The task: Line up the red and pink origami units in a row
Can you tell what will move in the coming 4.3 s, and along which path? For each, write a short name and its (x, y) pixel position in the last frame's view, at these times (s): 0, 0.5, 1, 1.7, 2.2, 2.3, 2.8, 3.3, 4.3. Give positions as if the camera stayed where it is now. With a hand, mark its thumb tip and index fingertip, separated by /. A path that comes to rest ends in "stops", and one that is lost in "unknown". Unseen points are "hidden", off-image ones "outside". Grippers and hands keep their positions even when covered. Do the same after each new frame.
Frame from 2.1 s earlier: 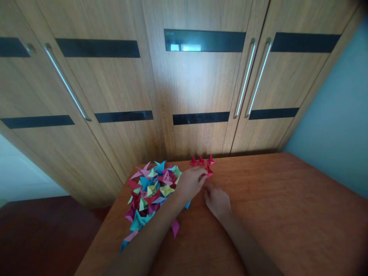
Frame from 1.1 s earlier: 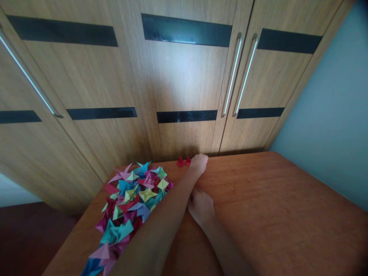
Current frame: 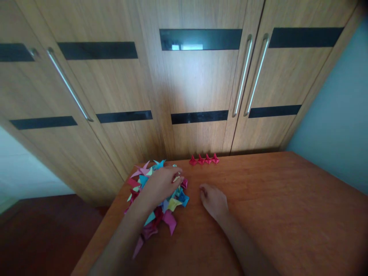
light pink origami unit: (138, 246) (138, 246) (144, 248) (156, 223) (188, 200) (189, 197) (228, 157) (224, 161) (224, 160)
left hand: (183, 177)/(184, 175) (131, 245)/(132, 227) (137, 248)/(144, 233) (145, 227)/(147, 222) (179, 200)/(184, 197) (175, 201)/(180, 196) (189, 228)/(196, 229) (203, 251)/(203, 251) (202, 253)/(202, 251)
right hand: (205, 192)/(201, 189) (204, 194)/(201, 190) (205, 195)/(201, 190) (200, 195)/(197, 193) (194, 195)/(194, 197) (197, 192)/(198, 195) (232, 161)/(233, 163) (228, 164)/(230, 165) (226, 165)/(231, 166)

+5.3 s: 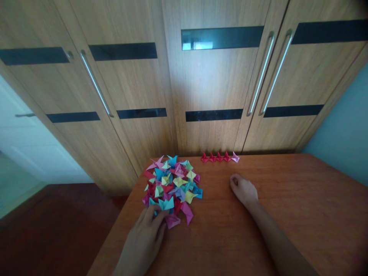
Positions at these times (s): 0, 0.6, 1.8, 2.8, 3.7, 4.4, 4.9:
light pink origami unit: (173, 221) (180, 214) (249, 158) (244, 157) stops
left hand: (161, 223)/(170, 215) (170, 216)/(174, 218) (208, 206)/(217, 201) (216, 221)/(226, 217) (155, 193)/(157, 186) (151, 208)/(152, 203) (167, 183)/(170, 179)
right hand: (233, 181)/(232, 182) (231, 180)/(230, 182) (251, 162)/(254, 165) (245, 160)/(249, 163) (239, 174)/(241, 177) stops

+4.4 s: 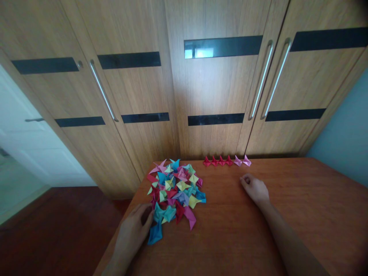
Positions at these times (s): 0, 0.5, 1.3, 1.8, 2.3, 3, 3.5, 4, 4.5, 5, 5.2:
light pink origami unit: (182, 174) (182, 174) (183, 173) (211, 198) (212, 202) (231, 175) (245, 167) (255, 161) stops
left hand: (154, 211)/(155, 206) (171, 187)/(173, 183) (177, 170)/(181, 169) (202, 200)/(210, 197) (204, 206)/(212, 202) (203, 205)/(209, 193) (207, 212)/(216, 203) (209, 216)/(219, 206) (209, 213)/(218, 206) (158, 177)/(161, 174) (156, 183)/(159, 180)
right hand: (242, 179)/(243, 182) (242, 179)/(243, 182) (241, 179)/(242, 182) (225, 188)/(221, 187) (215, 204)/(214, 203) (237, 179)/(235, 179) unknown

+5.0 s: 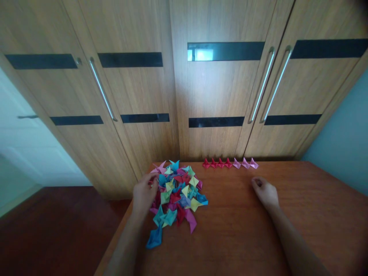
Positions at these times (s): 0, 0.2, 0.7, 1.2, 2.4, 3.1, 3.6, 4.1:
light pink origami unit: hidden hidden hidden (175, 177) (206, 200) (254, 161) (267, 166) (263, 164)
left hand: (159, 179)/(161, 176) (156, 185)/(159, 182) (159, 189)/(163, 188) (167, 182)/(167, 180) (199, 201)/(202, 202) (220, 234)/(221, 238) (222, 241)/(222, 244) (224, 249)/(221, 247)
right hand: (254, 182)/(253, 181) (254, 182)/(253, 181) (253, 181)/(252, 181) (249, 180)/(248, 180) (212, 199)/(211, 201) (259, 167)/(259, 168) (269, 168)/(273, 171) (263, 168)/(267, 169)

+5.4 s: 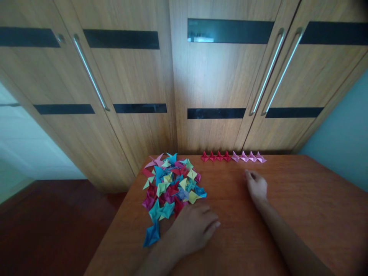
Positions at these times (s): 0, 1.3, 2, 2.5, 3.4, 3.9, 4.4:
magenta origami unit: hidden hidden (212, 203) (208, 195) (221, 170) (212, 164) (220, 165)
left hand: (217, 224)/(215, 227) (194, 219)/(198, 218) (209, 203)/(213, 203) (202, 194)/(203, 194) (215, 212)/(217, 215) stops
right hand: (247, 171)/(245, 178) (233, 177)/(232, 184) (234, 177)/(230, 182) (215, 197)/(213, 199) (224, 174)/(224, 175) (215, 168)/(217, 169) (223, 169)/(225, 172)

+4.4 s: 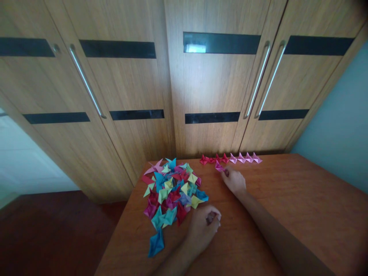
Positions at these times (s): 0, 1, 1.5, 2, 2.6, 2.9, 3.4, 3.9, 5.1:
magenta origami unit: (219, 167) (215, 173) stops
left hand: (218, 216)/(221, 219) (219, 219)/(223, 223) (220, 219)/(224, 223) (219, 220)/(224, 223) (220, 220)/(225, 224) (220, 220)/(225, 224) (219, 220)/(224, 224) (219, 221)/(224, 225) (217, 214)/(224, 211)
right hand: (223, 171)/(224, 174) (219, 160)/(217, 157) (217, 161)/(215, 160) (216, 162)/(216, 161) (215, 162)/(214, 162) (214, 163)/(214, 164) (212, 162)/(212, 162) (215, 161)/(214, 163) (224, 181)/(221, 177)

